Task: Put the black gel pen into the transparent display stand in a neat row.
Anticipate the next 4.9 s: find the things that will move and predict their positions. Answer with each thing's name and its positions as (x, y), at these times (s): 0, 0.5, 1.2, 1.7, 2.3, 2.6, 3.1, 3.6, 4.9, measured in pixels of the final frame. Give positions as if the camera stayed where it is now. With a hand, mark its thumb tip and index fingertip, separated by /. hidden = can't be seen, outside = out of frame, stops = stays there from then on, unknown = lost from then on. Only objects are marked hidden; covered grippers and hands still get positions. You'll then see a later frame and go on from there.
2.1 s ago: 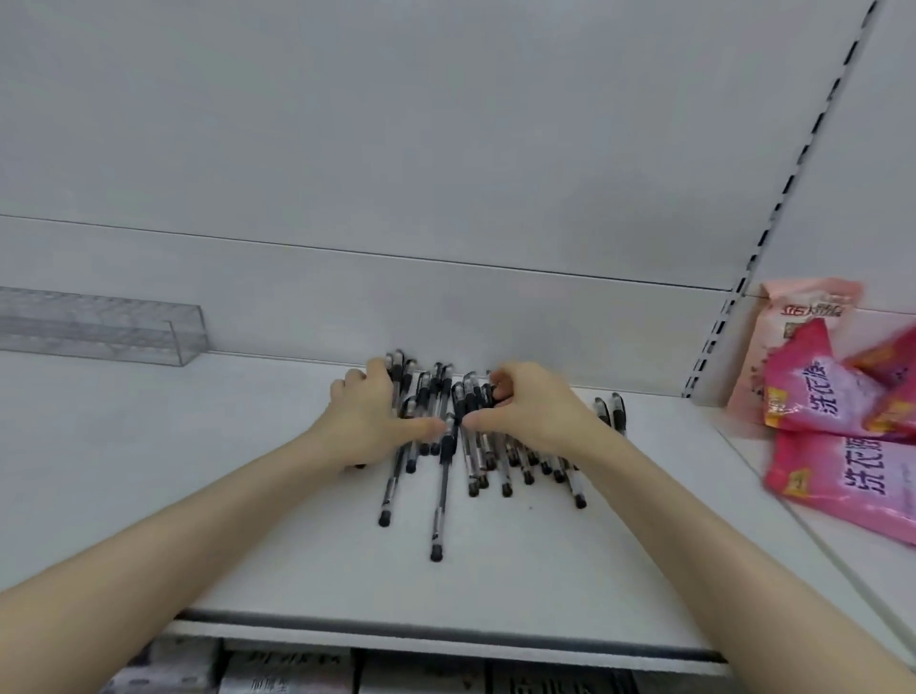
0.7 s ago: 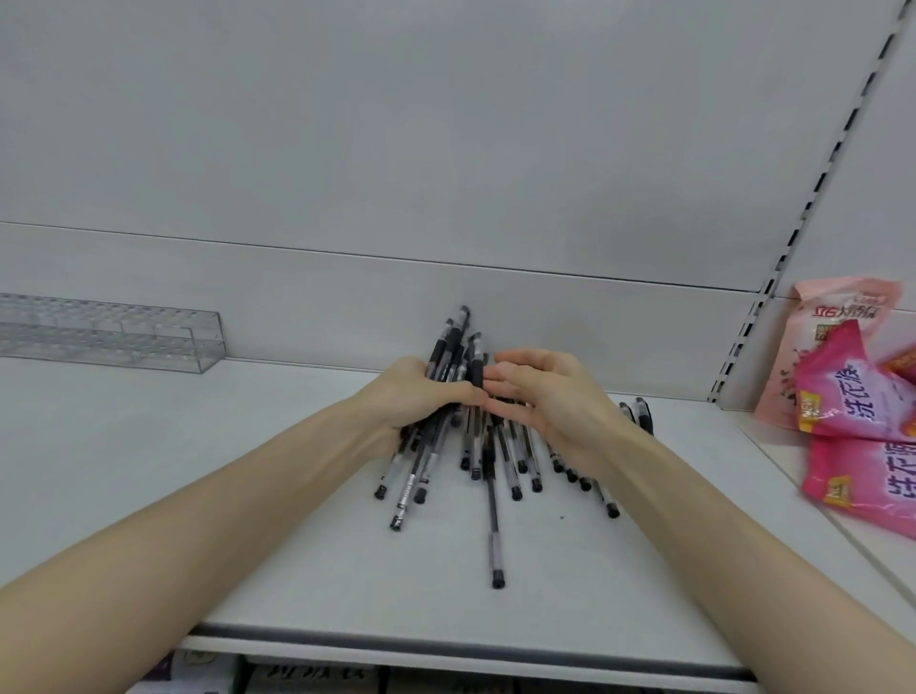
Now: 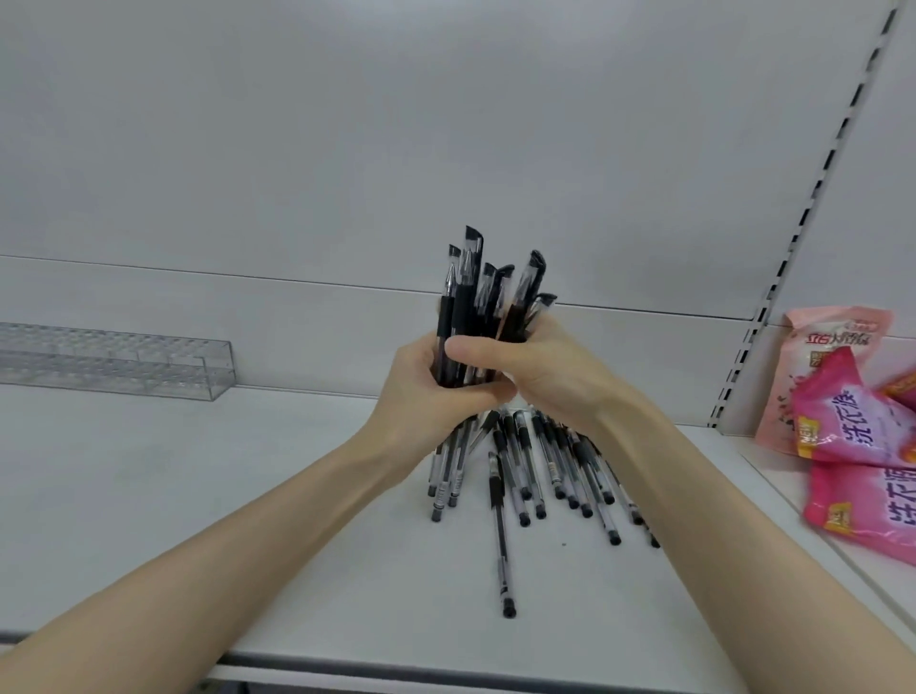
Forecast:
bunch of clear-barrel gel pens: (472, 365) (464, 405) (470, 427) (525, 407) (612, 417) (591, 436) (557, 428) (494, 421) outside
pair of clear-barrel gel pens: hidden hidden hidden hidden (471, 439) (464, 443) (494, 373) (454, 401) hidden
left hand: (507, 383)/(502, 356) (501, 435)/(499, 433) (515, 473)/(499, 451) (531, 477)/(506, 458) (479, 466)/(451, 434) (454, 460)/(433, 468) (495, 402)/(480, 432) (507, 457)/(497, 439) outside
right hand: (443, 350)/(435, 329) (444, 380)/(425, 357) (428, 411)/(444, 387) (485, 365)/(490, 366) (563, 352)/(578, 362) (546, 380)/(562, 391) (511, 360)/(516, 359) (443, 373)/(457, 367) outside

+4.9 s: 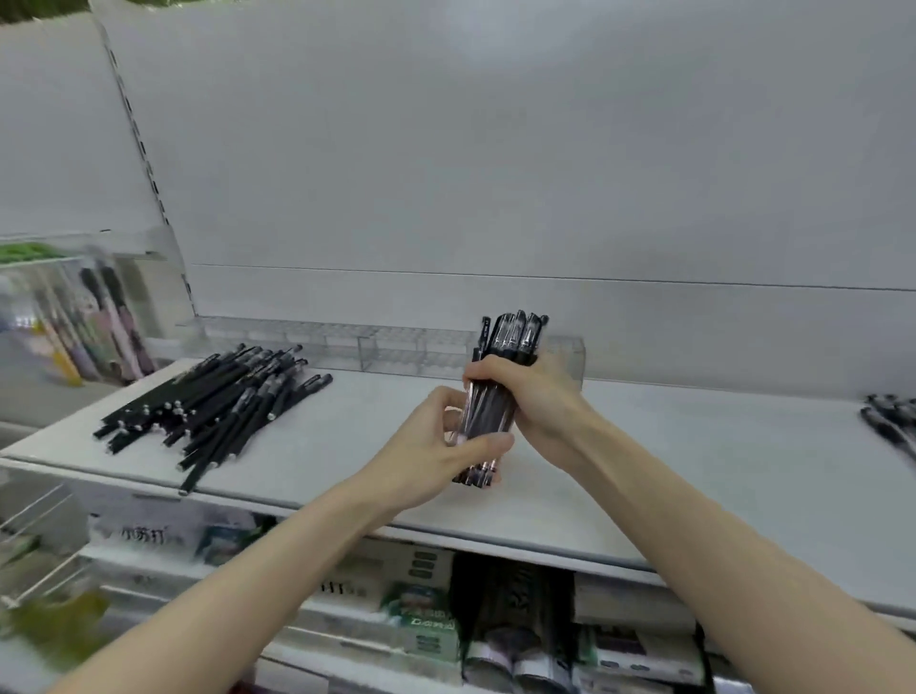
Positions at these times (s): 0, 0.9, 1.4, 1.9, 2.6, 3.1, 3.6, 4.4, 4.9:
bunch of clear-barrel gel pens: (495, 398) (391, 411) (390, 417) (387, 415) (441, 442) hidden hidden hidden hidden
bunch of clear-barrel gel pens: (892, 421) (892, 421) (892, 421) (892, 421) (892, 421) (892, 421) outside outside outside
left hand: (510, 433)/(487, 409) (408, 410)/(396, 396) (404, 414)/(419, 378) (416, 396)/(407, 399) (802, 465)/(772, 405) outside outside outside outside
right hand: (465, 374)/(473, 370) (415, 368)/(433, 391) (426, 394)/(447, 380) (448, 383)/(465, 368) (911, 460)/(903, 424) outside outside outside outside

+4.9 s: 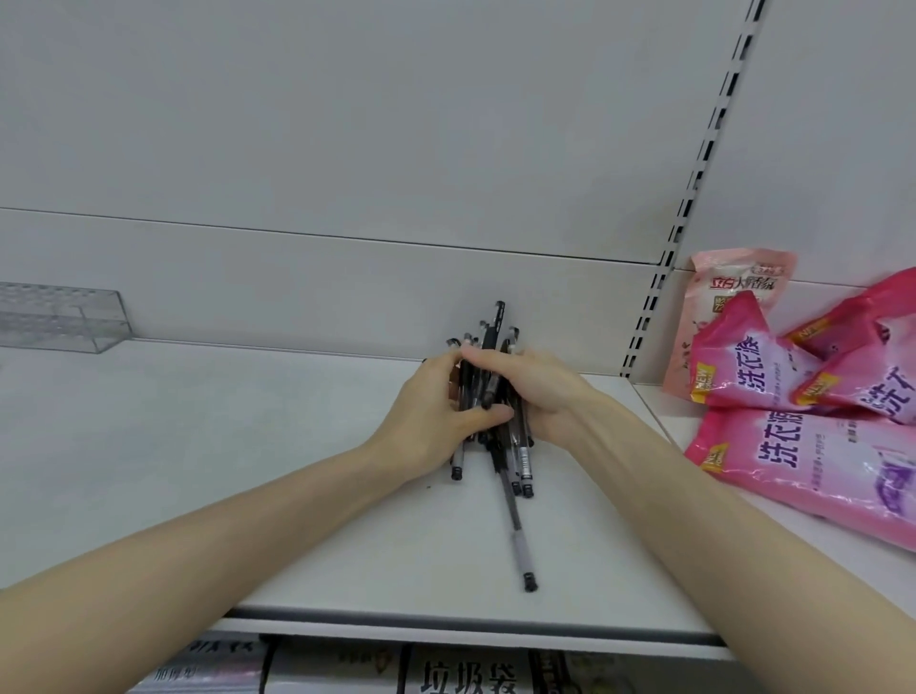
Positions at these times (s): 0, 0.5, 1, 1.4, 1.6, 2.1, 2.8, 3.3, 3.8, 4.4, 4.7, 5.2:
bunch of clear-barrel gel pens: (491, 401) (505, 403) (564, 286) (555, 343) (561, 349) (570, 360) (587, 365) (567, 381) (558, 382) (528, 383) (496, 372) (495, 374)
clear-barrel gel pen with black grip: (511, 505) (511, 505) (511, 505) (511, 505) (511, 505) (511, 505) (556, 437) (507, 406) (500, 420) (473, 338) (460, 309) hidden
clear-barrel gel pen with black grip: hidden hidden (467, 425) (467, 425) (467, 425) (467, 425) (467, 425) (449, 403) (462, 416) (455, 309) (453, 288) hidden
left hand: (514, 403)/(501, 366) (498, 410)/(473, 351) (550, 396)/(516, 336) (530, 409)/(506, 360) (529, 427)/(510, 379) (519, 451)/(523, 410) (493, 384)/(488, 382) (452, 410)/(470, 371) (466, 422)/(456, 417) (466, 239)/(451, 252) (487, 180)/(499, 193) (542, 334)/(532, 256)
right hand: (456, 353)/(457, 367) (478, 372)/(482, 373) (518, 273)/(545, 256) (510, 318)/(527, 318) (515, 323)/(530, 325) (528, 337)/(542, 333) (527, 338)/(540, 351) (513, 367)/(526, 366) (505, 370)/(498, 360) (473, 386)/(478, 373) (456, 371)/(463, 356) (451, 396)/(461, 384)

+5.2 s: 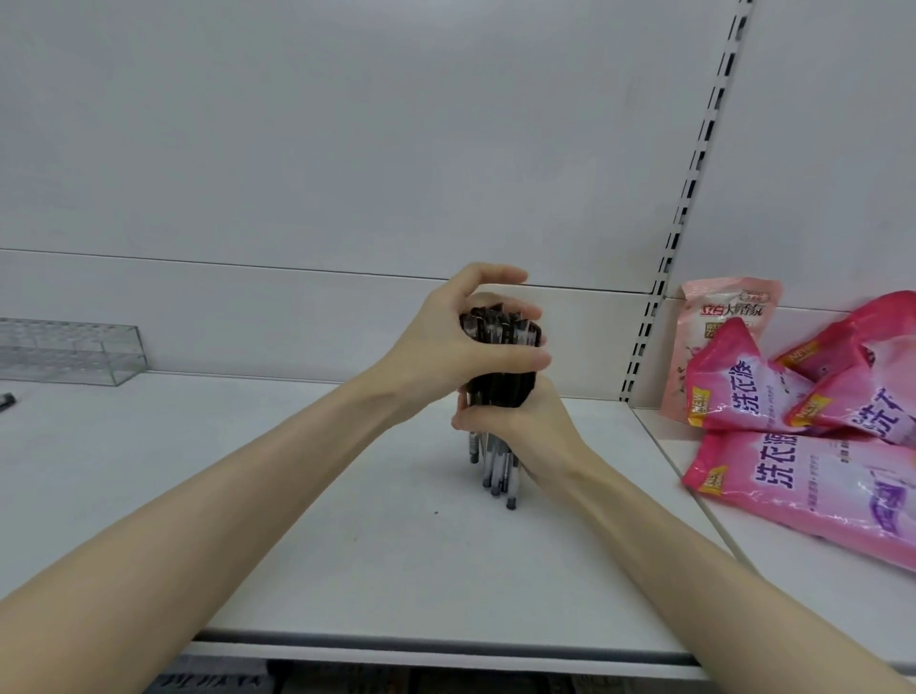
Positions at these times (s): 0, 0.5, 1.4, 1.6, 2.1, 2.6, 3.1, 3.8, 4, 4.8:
bunch of clear-barrel gel pens: (498, 401) (419, 414) outside outside outside outside outside outside stops
left hand: (541, 363)/(529, 290) (429, 357)/(442, 306) outside outside outside outside outside outside outside outside
right hand: (456, 422)/(465, 411) (368, 464)/(383, 442) outside outside outside outside outside outside outside outside

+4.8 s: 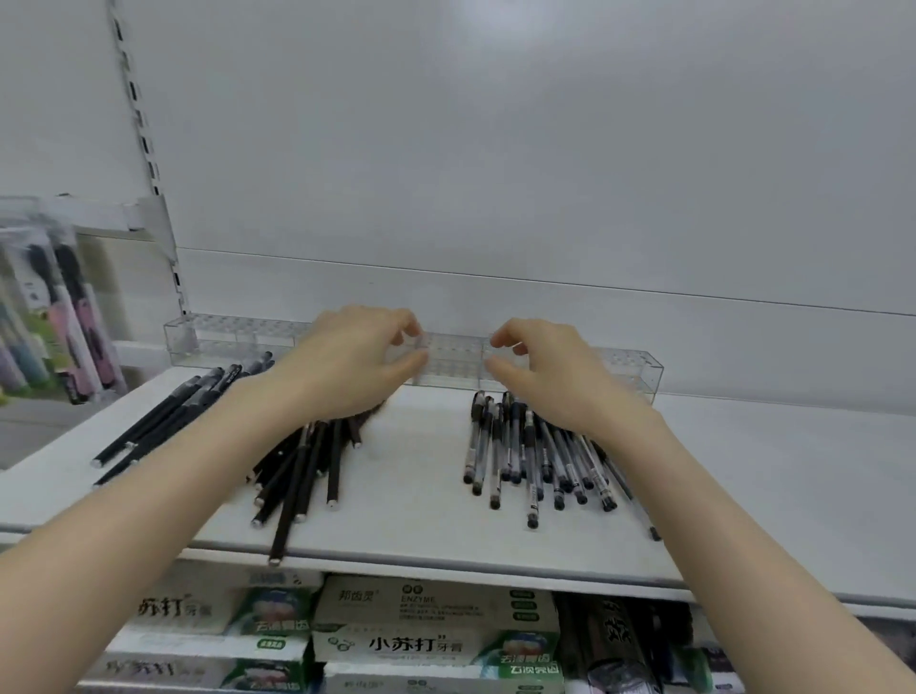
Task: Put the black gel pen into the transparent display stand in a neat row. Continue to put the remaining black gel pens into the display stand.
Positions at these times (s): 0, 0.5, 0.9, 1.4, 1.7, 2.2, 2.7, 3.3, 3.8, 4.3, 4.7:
black gel pen: hidden hidden (164, 424) (179, 419) (147, 410) (160, 311) (136, 259) (182, 269) (195, 291) stops
black gel pen: hidden hidden (178, 410) (190, 407) (163, 393) (173, 283) (219, 285) (220, 289) (208, 293) (203, 285) (192, 253)
left hand: (437, 339)/(422, 326) (202, 335)/(213, 329) (191, 369)/(187, 358) (199, 395)/(199, 391) (178, 380)/(173, 360) (170, 284)/(179, 248) (141, 238)/(107, 196) (180, 252)/(169, 210) (195, 265)/(188, 232) (181, 328)/(177, 315) (181, 332)/(180, 321)
right hand: (486, 346)/(488, 331) (269, 343)/(289, 329) (189, 379)/(228, 345) (182, 391)/(218, 353) (179, 386)/(219, 348) (163, 322)/(158, 315) (202, 309)/(210, 285) (210, 296)/(210, 277) (209, 302)/(224, 216) (215, 271)/(219, 226) (202, 237)/(208, 199)

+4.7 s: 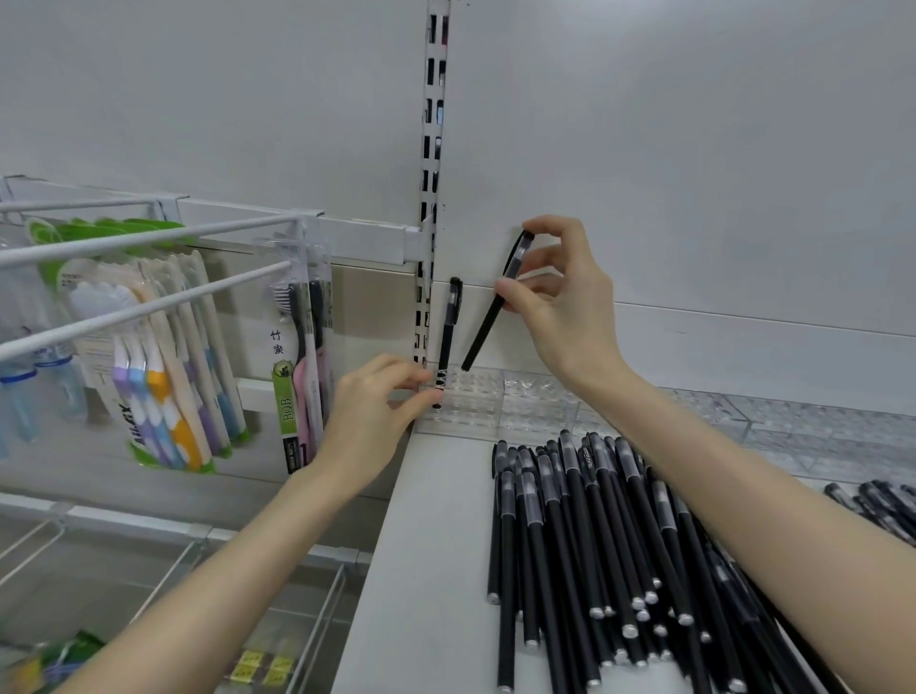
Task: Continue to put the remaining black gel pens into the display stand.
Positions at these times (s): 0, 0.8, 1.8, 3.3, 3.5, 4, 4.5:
black gel pen: (497, 301) (464, 347) (483, 364) stops
pair of black gel pens: hidden hidden (521, 539) (487, 528) (485, 523) (529, 407) (530, 371)
black gel pen: hidden hidden (546, 557) (500, 511) (511, 514) (553, 354) (555, 360)
left hand: (438, 393)/(432, 378) (442, 380)/(430, 374) (573, 515)/(519, 453) (509, 447)/(506, 453) (516, 437)/(512, 447) (565, 302)/(561, 266) (570, 290)/(518, 246)
right hand: (497, 275)/(523, 227) (474, 312)/(464, 277) (575, 473)/(555, 427) (573, 472)/(560, 436) (581, 456)/(565, 431) (546, 400)/(509, 423) (542, 412)/(508, 431)

